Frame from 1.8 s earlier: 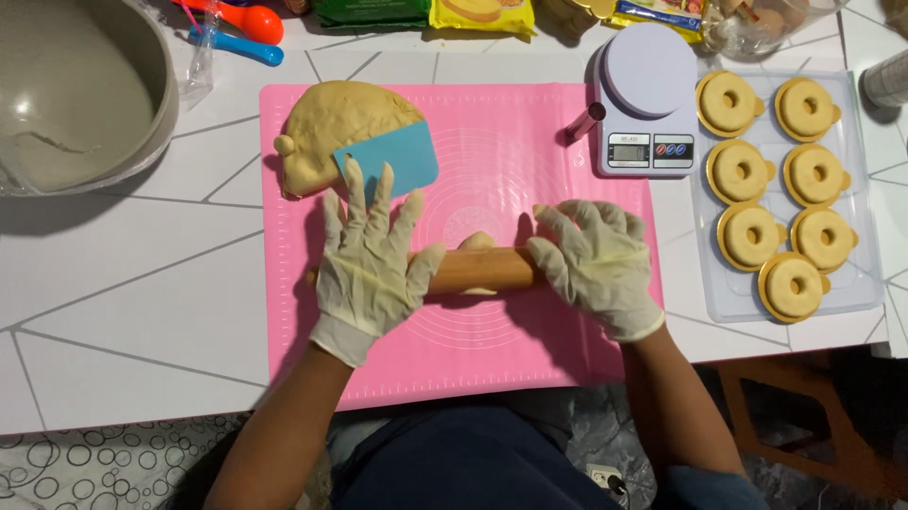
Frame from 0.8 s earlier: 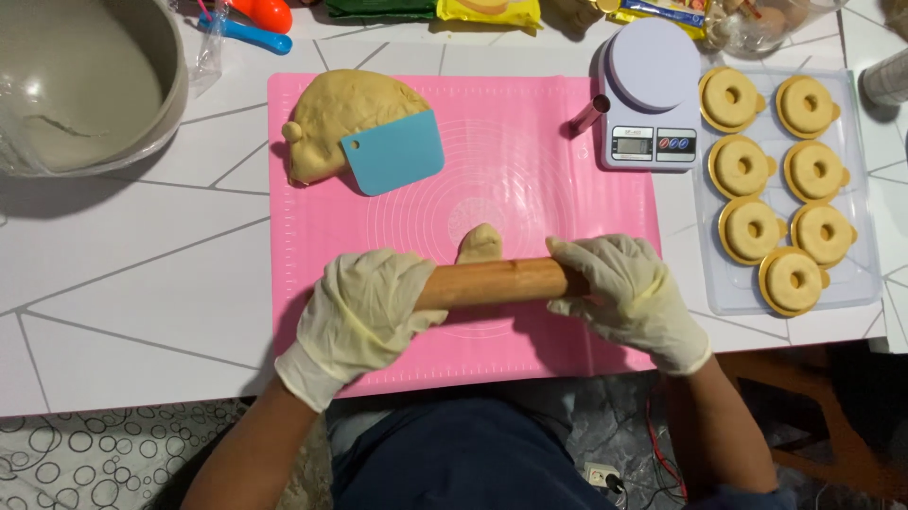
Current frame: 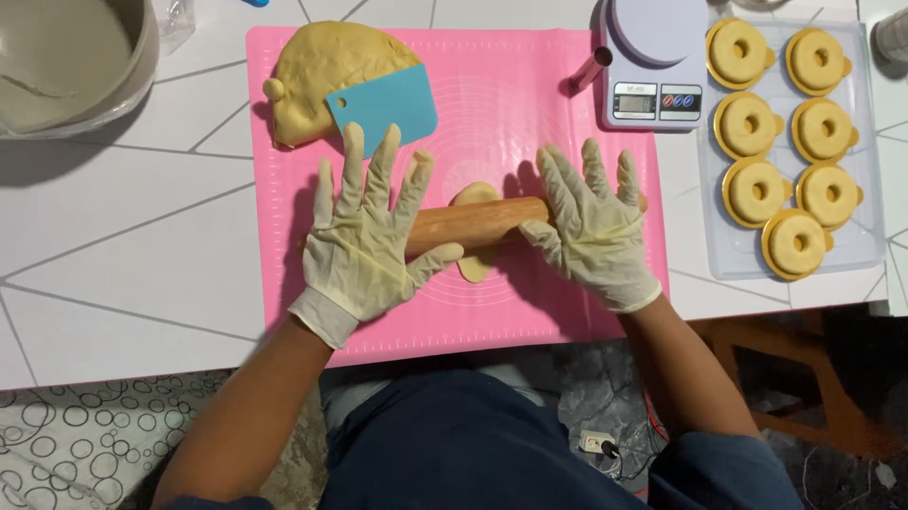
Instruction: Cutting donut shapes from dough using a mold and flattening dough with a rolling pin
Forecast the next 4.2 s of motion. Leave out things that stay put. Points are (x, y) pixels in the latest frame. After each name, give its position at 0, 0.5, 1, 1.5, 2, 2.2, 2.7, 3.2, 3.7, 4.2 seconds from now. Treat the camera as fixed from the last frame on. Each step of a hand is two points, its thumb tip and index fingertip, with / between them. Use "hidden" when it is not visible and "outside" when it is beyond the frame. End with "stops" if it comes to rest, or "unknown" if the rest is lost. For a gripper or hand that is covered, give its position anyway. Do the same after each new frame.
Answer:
wooden rolling pin: (480, 224) (478, 215) (474, 210) (466, 198) (458, 162) (460, 186) (455, 171) (450, 151) (454, 156) (458, 183)
left hand: (458, 253)/(424, 154) (459, 242)/(418, 134) (457, 229)/(417, 122) (452, 213)/(399, 102) (434, 108)/(374, 2) (444, 187)/(391, 91) (439, 150)/(378, 49) (423, 90)/outside (428, 109)/(389, 14) (453, 146)/(425, 42)
right hand: (525, 226)/(544, 152) (519, 226)/(540, 139) (515, 227)/(537, 136) (509, 217)/(524, 122) (500, 147)/(511, 61) (499, 210)/(515, 118) (493, 176)/(504, 87) (487, 130)/(496, 41) (489, 128)/(502, 51) (527, 136)/(517, 76)

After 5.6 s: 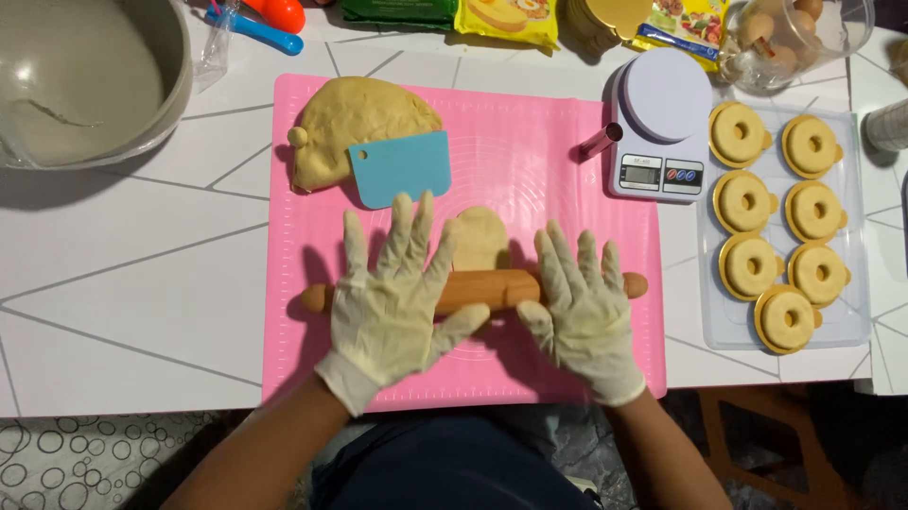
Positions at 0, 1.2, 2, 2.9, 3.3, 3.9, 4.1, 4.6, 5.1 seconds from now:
wooden rolling pin: (475, 292) (476, 323) (477, 304) (476, 319) (477, 315) (476, 297) (474, 277) stops
left hand: (485, 313)/(455, 214) (464, 336)/(448, 252) (467, 294)/(442, 202) (471, 326)/(447, 226) (476, 330)/(448, 228) (471, 327)/(453, 241) (473, 288)/(450, 191) (479, 315)/(450, 213) (480, 302)/(451, 198)
right hand: (519, 314)/(543, 238) (540, 330)/(549, 264) (544, 288)/(549, 229) (537, 316)/(546, 246) (524, 323)/(542, 242) (538, 314)/(546, 246) (530, 274)/(536, 204) (520, 303)/(540, 223) (518, 279)/(528, 207)

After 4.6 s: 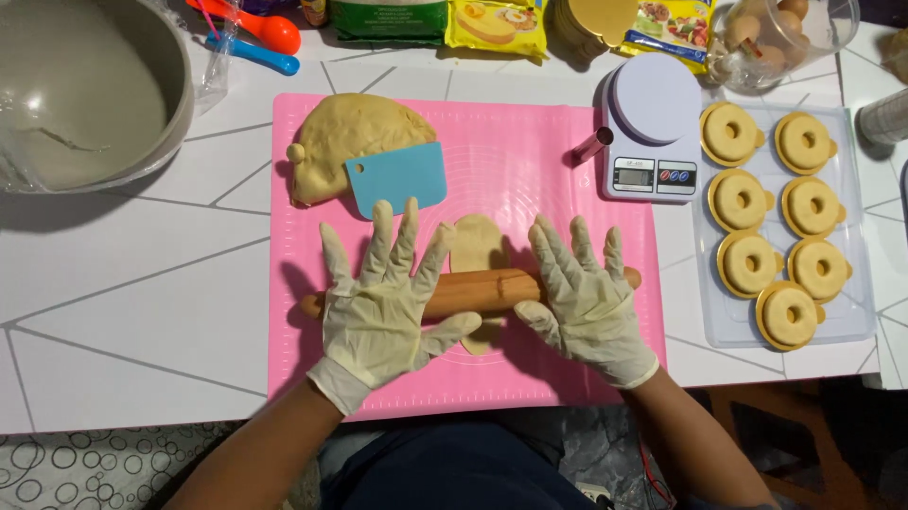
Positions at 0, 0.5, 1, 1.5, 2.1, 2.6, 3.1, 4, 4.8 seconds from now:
wooden rolling pin: (471, 292) (470, 285) (467, 258) (463, 218) (461, 212) (462, 209) (467, 251) (467, 254) (471, 310)
left hand: (476, 323)/(445, 225) (476, 310)/(444, 211) (463, 262)/(439, 171) (452, 194)/(417, 103) (453, 170)/(405, 75) (450, 165)/(399, 69) (465, 273)/(427, 187) (475, 227)/(436, 138) (470, 306)/(456, 232)
right hand: (517, 311)/(534, 231) (514, 287)/(521, 217) (532, 241)/(532, 177) (503, 194)/(511, 135) (500, 177)/(510, 112) (497, 177)/(512, 121) (519, 264)/(520, 185) (505, 225)/(515, 177) (515, 316)/(521, 244)

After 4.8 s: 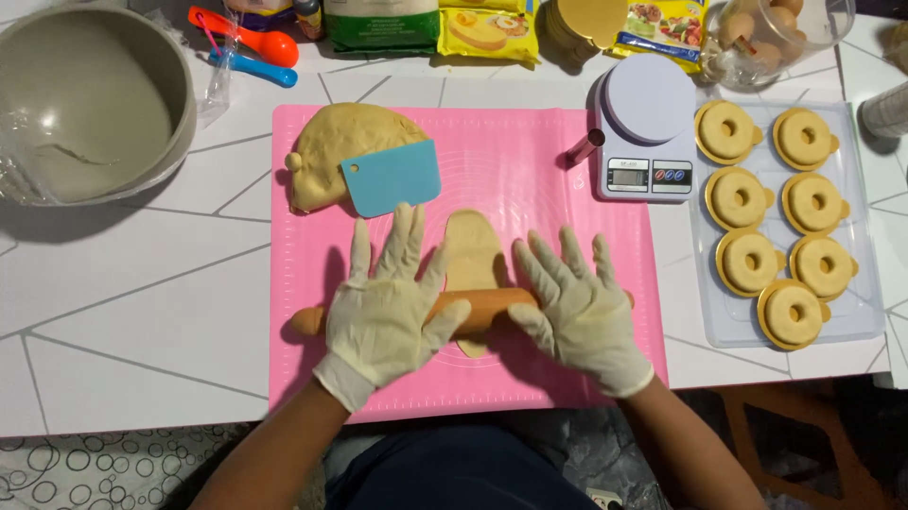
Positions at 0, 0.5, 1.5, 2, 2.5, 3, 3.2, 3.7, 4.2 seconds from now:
wooden rolling pin: (467, 310) (466, 306) (466, 348) (464, 335) (460, 274) (453, 221) (452, 218) (455, 221) (461, 253)
left hand: (466, 306)/(451, 233) (470, 296)/(446, 223) (472, 378)/(455, 303) (489, 375)/(455, 275) (467, 276)/(430, 178) (458, 215)/(428, 124) (460, 214)/(424, 118) (453, 220)/(436, 140) (471, 289)/(442, 222)
right hand: (511, 315)/(516, 244) (515, 297)/(517, 232) (532, 373)/(533, 312) (508, 352)/(530, 280) (529, 278)/(540, 205) (493, 216)/(508, 145) (489, 210)/(503, 141) (493, 216)/(497, 151) (524, 287)/(522, 223)

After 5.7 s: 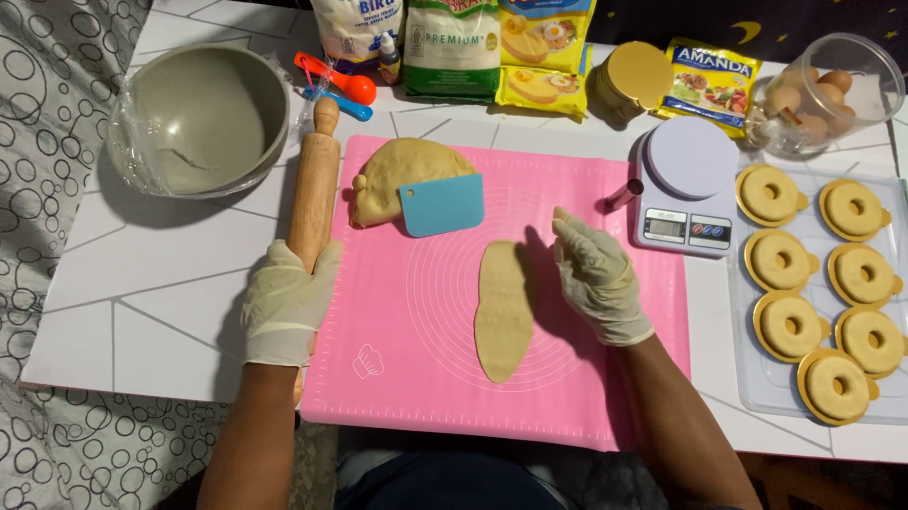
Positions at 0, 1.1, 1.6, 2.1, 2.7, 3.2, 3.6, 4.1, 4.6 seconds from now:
small piece of dough: (504, 309) (502, 310) (499, 316) (490, 324) (489, 325) (487, 347) (482, 375) (544, 340) (547, 320)
left hand: (335, 244)/(291, 254) (355, 269)/(294, 250) (478, 221)/(454, 227) (472, 229)/(452, 235) (477, 229)/(446, 242) (477, 230)/(451, 241) (480, 232)/(457, 235) (469, 256)/(469, 215) (475, 249)/(465, 227)
right hand: (559, 242)/(553, 220) (512, 260)/(512, 224) (500, 291)/(494, 249) (485, 316)/(481, 267) (474, 334)/(491, 274) (468, 362)/(489, 298) (477, 386)/(478, 351) (536, 348)/(529, 326) (550, 343)/(544, 320)

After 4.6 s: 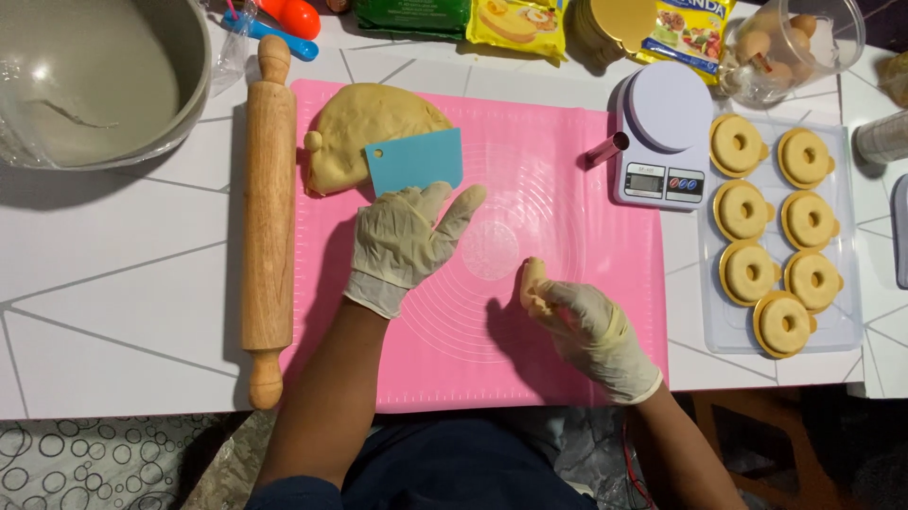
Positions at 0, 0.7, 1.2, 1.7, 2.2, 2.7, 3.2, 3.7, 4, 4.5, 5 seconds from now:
small piece of dough: (533, 286) (531, 283) (533, 285) (540, 277) (536, 265) (533, 266) (530, 266) (527, 267) (522, 259) stops
left hand: (462, 218)/(447, 192) (473, 210)/(446, 205) (476, 210)/(450, 192) (475, 208)/(451, 202) (472, 210)/(447, 198) (472, 211)/(448, 205) (435, 215)/(435, 199) (447, 224)/(432, 219) (453, 218)/(436, 218) (456, 211)/(437, 217) (456, 206)/(433, 219)
right hand: (539, 310)/(534, 288) (531, 297)/(533, 296) (554, 294)/(547, 294) (529, 288)/(529, 268) (549, 269)/(543, 257) (474, 238)/(480, 184) (455, 229)/(477, 164) (518, 299)/(514, 263) (504, 268)/(497, 239) (543, 244)/(530, 225) (505, 292)/(509, 262)

